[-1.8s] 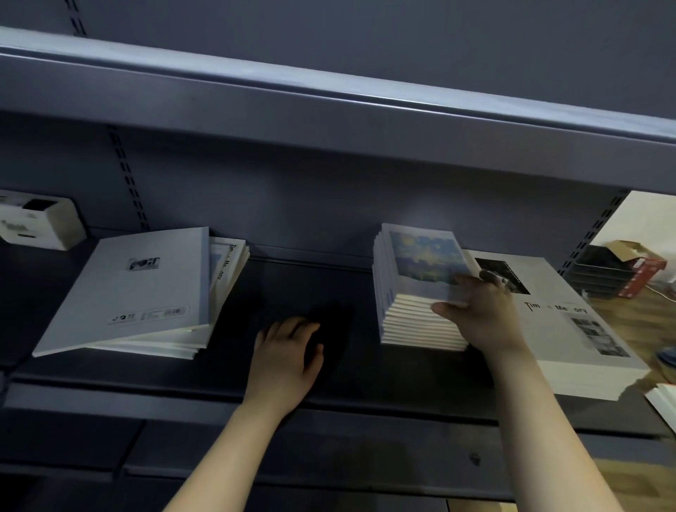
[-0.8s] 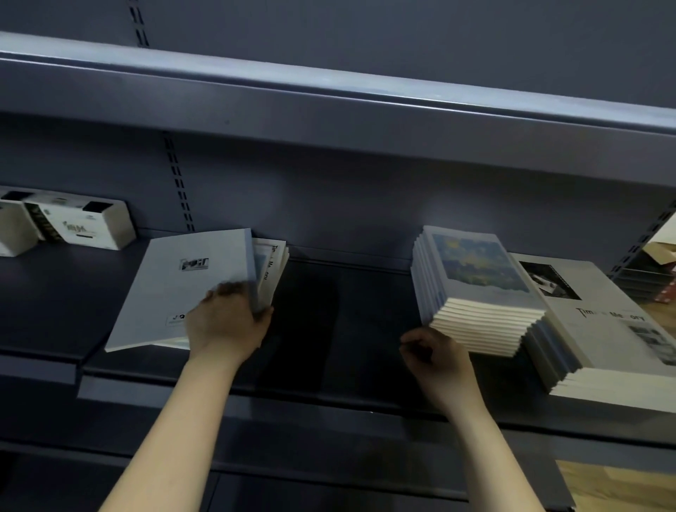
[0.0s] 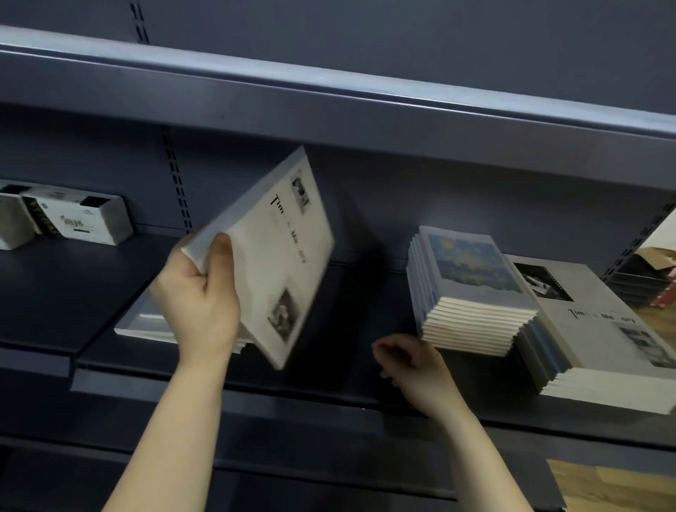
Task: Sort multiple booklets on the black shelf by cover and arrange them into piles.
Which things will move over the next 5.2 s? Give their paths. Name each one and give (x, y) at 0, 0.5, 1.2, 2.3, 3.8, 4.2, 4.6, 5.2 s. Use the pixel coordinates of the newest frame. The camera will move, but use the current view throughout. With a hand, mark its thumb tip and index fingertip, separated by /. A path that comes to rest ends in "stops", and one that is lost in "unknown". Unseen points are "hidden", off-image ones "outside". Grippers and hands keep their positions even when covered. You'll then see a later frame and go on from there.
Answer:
large white Time & Memory booklet with two photos: (271, 253) (365, 250) (450, 280) (599, 315) (586, 310) stops
small booklet with yellow lantern sky cover: hidden (208, 278) (208, 278) (208, 278) (208, 278) (208, 278) (213, 275) (233, 281)
left hand: (216, 234)/(230, 252) (305, 271)/(299, 263) (392, 318)/(385, 304) (387, 337)/(380, 321) (309, 324)/(307, 304) (255, 318)/(223, 287) (227, 303)/(226, 287) (245, 301)/(259, 285)
right hand: (375, 351)/(371, 351) (389, 300)/(410, 279) (489, 321)/(502, 293) (649, 349)/(669, 320) (498, 321)/(492, 317) (411, 337)/(405, 329) (384, 346)/(378, 339) (345, 334)/(338, 341)

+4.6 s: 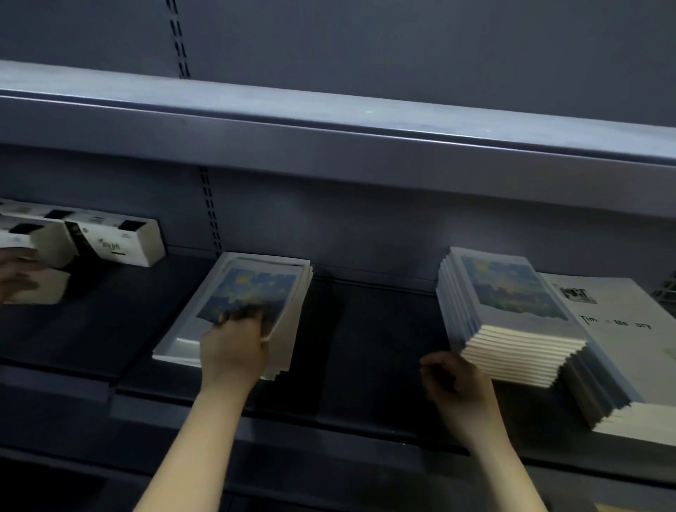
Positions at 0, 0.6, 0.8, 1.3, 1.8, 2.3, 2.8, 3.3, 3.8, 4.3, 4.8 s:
small booklet with yellow lantern sky cover: (245, 299) (269, 307) (319, 299) (407, 301) (491, 296) (513, 287) stops
large white Time & Memory booklet with photo collage: hidden (235, 306) (235, 306) (235, 306) (235, 306) (235, 306) (235, 306) (235, 306) (235, 306) (240, 304) (273, 301)
left hand: (261, 328)/(259, 312) (282, 328)/(296, 313) (340, 326)/(348, 320) (422, 389)/(423, 351) (389, 348)/(386, 326) (385, 359)/(382, 336) (385, 358)/(382, 329) (379, 366)/(383, 343) (298, 352)/(280, 307) (262, 343)/(263, 327) (281, 328)/(301, 294)
right hand: (422, 376)/(416, 368) (381, 362)/(374, 370) (395, 324)/(358, 333) (430, 325)/(420, 308) (510, 304)/(515, 289) (538, 300)/(543, 287) (542, 301)/(555, 282) (528, 308)/(514, 304) (435, 353)/(425, 345) (421, 375)/(411, 370) (418, 365)/(406, 366)

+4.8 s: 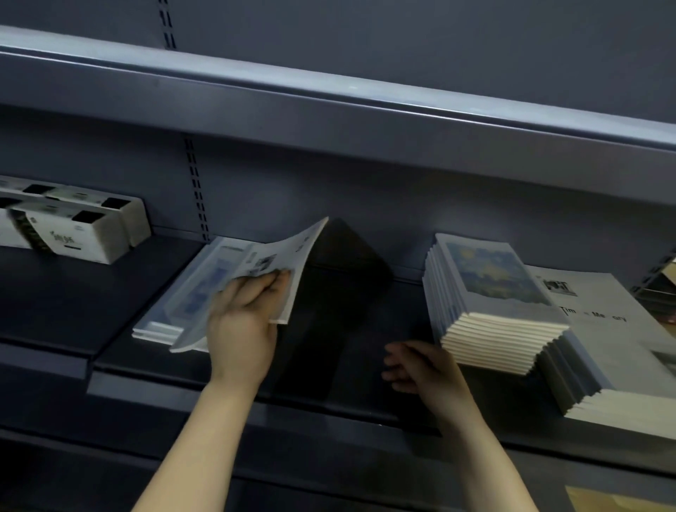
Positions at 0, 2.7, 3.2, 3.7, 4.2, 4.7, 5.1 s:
large white Time & Memory booklet with photo collage: (257, 283) (637, 338) (612, 325) (620, 330) stops
small blue Want to do booklet: (195, 287) (195, 287) (195, 287) (195, 287) (195, 287) (222, 289) (234, 290)
left hand: (262, 308)/(283, 275) (414, 358)/(400, 331) (414, 358)/(400, 331) (410, 360)/(401, 331) (292, 330)/(285, 310) (257, 326)/(235, 302) (228, 325)/(240, 317)
right hand: (398, 349)/(386, 350) (569, 274)/(579, 266) (675, 348)/outside (627, 345)/(645, 336) (485, 349)/(484, 339) (407, 368)/(402, 362) (403, 374)/(399, 370)

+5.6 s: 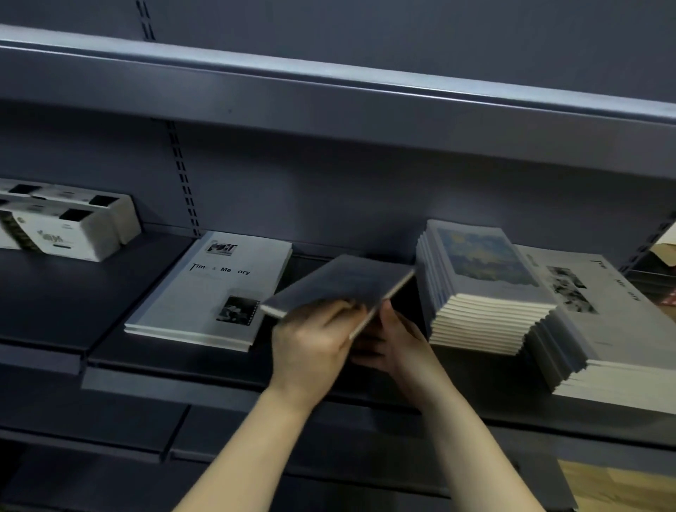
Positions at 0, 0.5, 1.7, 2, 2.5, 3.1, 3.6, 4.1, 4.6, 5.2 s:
small blue Want to do booklet: (340, 287) (385, 283) (489, 258) (487, 255) (482, 256) (489, 258) stops
large white Time & Memory booklet with two photos: (214, 286) (214, 286) (214, 286) (214, 286) (214, 286) (214, 286) (215, 282) (220, 287) (248, 298) (366, 295)
left hand: (354, 309)/(357, 311) (403, 365)/(393, 328) (356, 337)/(351, 315) (357, 337)/(352, 315) (357, 337)/(352, 315) (273, 330)/(274, 300) (255, 315)/(252, 304) (253, 334)/(250, 316) (289, 304)/(291, 291) (417, 379)/(406, 335)
right hand: (377, 302)/(355, 308) (404, 299)/(404, 278) (518, 263)/(539, 246) (516, 263)/(537, 250) (517, 263)/(518, 270) (449, 322)/(462, 299) (408, 356)/(406, 346) (408, 355)/(403, 348) (398, 339)/(391, 348) (392, 301)/(382, 282)

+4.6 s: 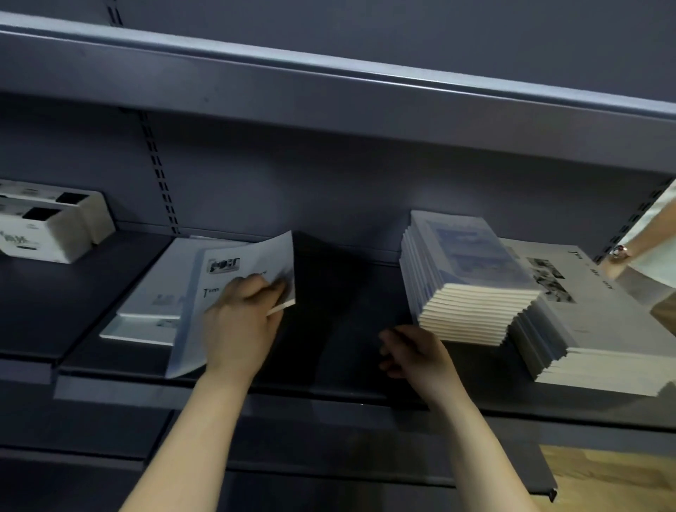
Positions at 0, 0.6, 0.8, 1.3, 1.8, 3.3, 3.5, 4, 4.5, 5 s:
large white Time & Memory booklet with two photos: (232, 298) (354, 291) (367, 288) (403, 288) (533, 290) (570, 288) (567, 291) (576, 290) stops
small blue booklet with clouds and sea cover: (169, 279) (169, 279) (169, 279) (169, 279) (169, 279) (169, 279) (169, 279) (169, 279) (169, 279) (188, 279)
left hand: (275, 303)/(277, 289) (406, 374)/(395, 331) (359, 319)/(349, 286) (370, 308)/(351, 274) (479, 329)/(462, 318) (434, 348)/(430, 346) (434, 348)/(431, 345) (403, 348)/(399, 335) (256, 314)/(252, 300) (229, 308)/(205, 291)
right hand: (386, 334)/(379, 343) (380, 297)/(369, 277) (393, 299)/(383, 268) (440, 309)/(447, 264) (576, 316)/(578, 271) (612, 300)/(643, 296) (611, 300)/(639, 295) (579, 308)/(581, 293) (441, 340)/(437, 336) (387, 346)/(384, 340)

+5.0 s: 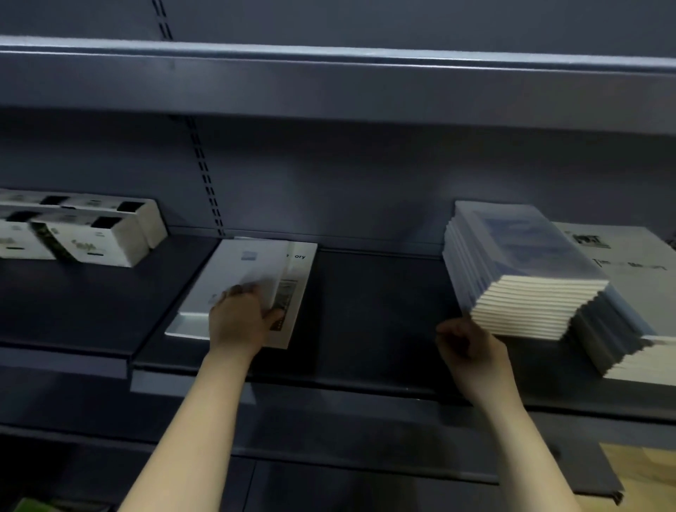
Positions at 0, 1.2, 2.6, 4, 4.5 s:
small blue booklet with clouds and sea cover: (237, 279) (415, 231) (527, 229) (523, 234) (523, 234)
left hand: (279, 305)/(255, 290) (385, 264)/(382, 256) (405, 334)/(403, 316) (291, 313)/(289, 299) (240, 315)/(193, 302)
right hand: (439, 341)/(436, 335) (462, 268)/(461, 259) (563, 240)/(583, 251) (439, 306)/(435, 302) (396, 330)/(393, 325)

